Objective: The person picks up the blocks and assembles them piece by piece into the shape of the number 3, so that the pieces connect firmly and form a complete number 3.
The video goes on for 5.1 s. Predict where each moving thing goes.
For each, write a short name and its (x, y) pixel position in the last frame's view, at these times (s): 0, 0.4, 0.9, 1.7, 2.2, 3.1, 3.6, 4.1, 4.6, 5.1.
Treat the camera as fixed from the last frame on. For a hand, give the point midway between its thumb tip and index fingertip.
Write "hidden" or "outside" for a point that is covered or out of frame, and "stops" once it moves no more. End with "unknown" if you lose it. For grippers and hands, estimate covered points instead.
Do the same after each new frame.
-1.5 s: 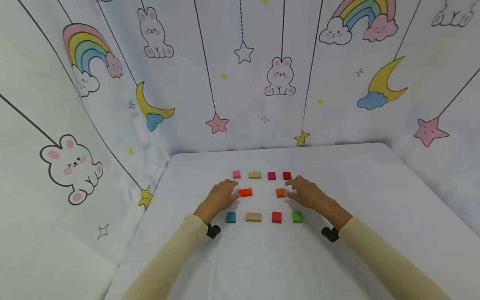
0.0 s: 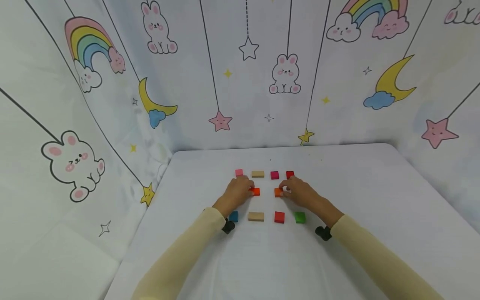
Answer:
long orange block: (254, 192) (260, 192) (264, 193) stops
red square block: (290, 174) (290, 174) (290, 174) (290, 174) (290, 174) (290, 174) (291, 176) (289, 183) (283, 187) (279, 187)
left hand: (255, 193) (260, 193) (264, 193) stops
right hand: (281, 194) (278, 195) (278, 195) (276, 195) (276, 195) (297, 173) (296, 177) (294, 184) (288, 188) (284, 188)

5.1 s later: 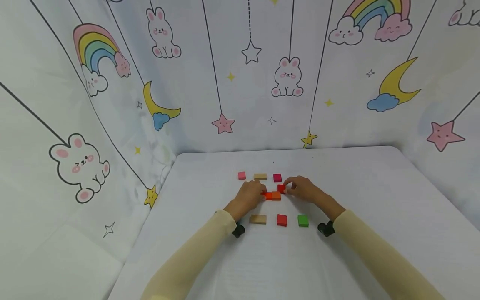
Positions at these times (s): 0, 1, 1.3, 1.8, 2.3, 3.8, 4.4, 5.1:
right hand: (286, 190) (286, 187) (286, 180) (282, 177) (282, 178) (282, 180) (283, 178) (269, 174)

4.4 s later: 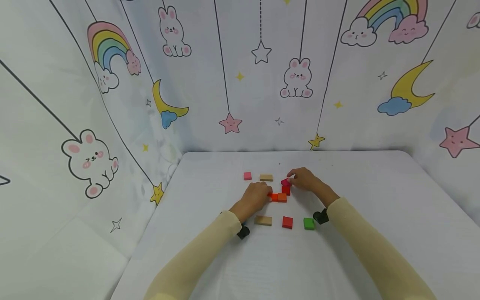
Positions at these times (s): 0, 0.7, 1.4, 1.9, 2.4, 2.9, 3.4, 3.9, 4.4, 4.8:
right hand: (289, 180) (276, 176) (272, 177) (276, 179) (278, 180) (279, 180) (279, 180) (281, 175) (272, 172) (255, 174)

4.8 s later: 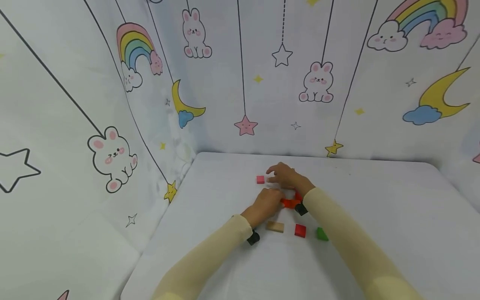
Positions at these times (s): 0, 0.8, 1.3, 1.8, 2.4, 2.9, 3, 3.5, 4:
pink square block: (260, 179) (262, 179) (270, 180) (273, 181) (275, 182) stops
right hand: (270, 178) (266, 181) (274, 182) (277, 183) (279, 185) (281, 186) (281, 186) (282, 187) (287, 184)

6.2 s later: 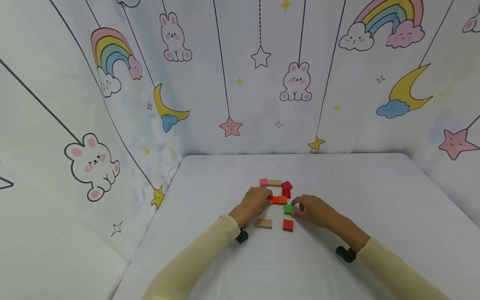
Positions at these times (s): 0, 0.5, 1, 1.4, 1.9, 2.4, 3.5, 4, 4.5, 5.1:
right hand: (294, 213) (293, 212) (293, 212) (294, 211) (295, 218) (294, 231) (295, 225) (296, 225) (295, 223) (273, 225)

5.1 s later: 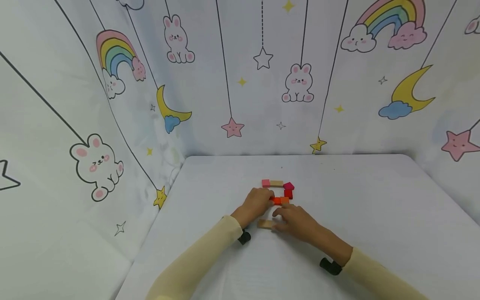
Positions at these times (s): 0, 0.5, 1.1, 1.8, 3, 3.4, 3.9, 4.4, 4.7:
long plain wooden block: (266, 224) (270, 223) (276, 221) (277, 221) hidden hidden hidden hidden hidden
blue square block: hidden hidden hidden hidden hidden (244, 224) (247, 222) (254, 221) (257, 221)
right hand: (275, 226) (278, 226) (282, 225) (284, 226) (265, 222) (249, 224) (248, 227) (256, 225) (260, 225)

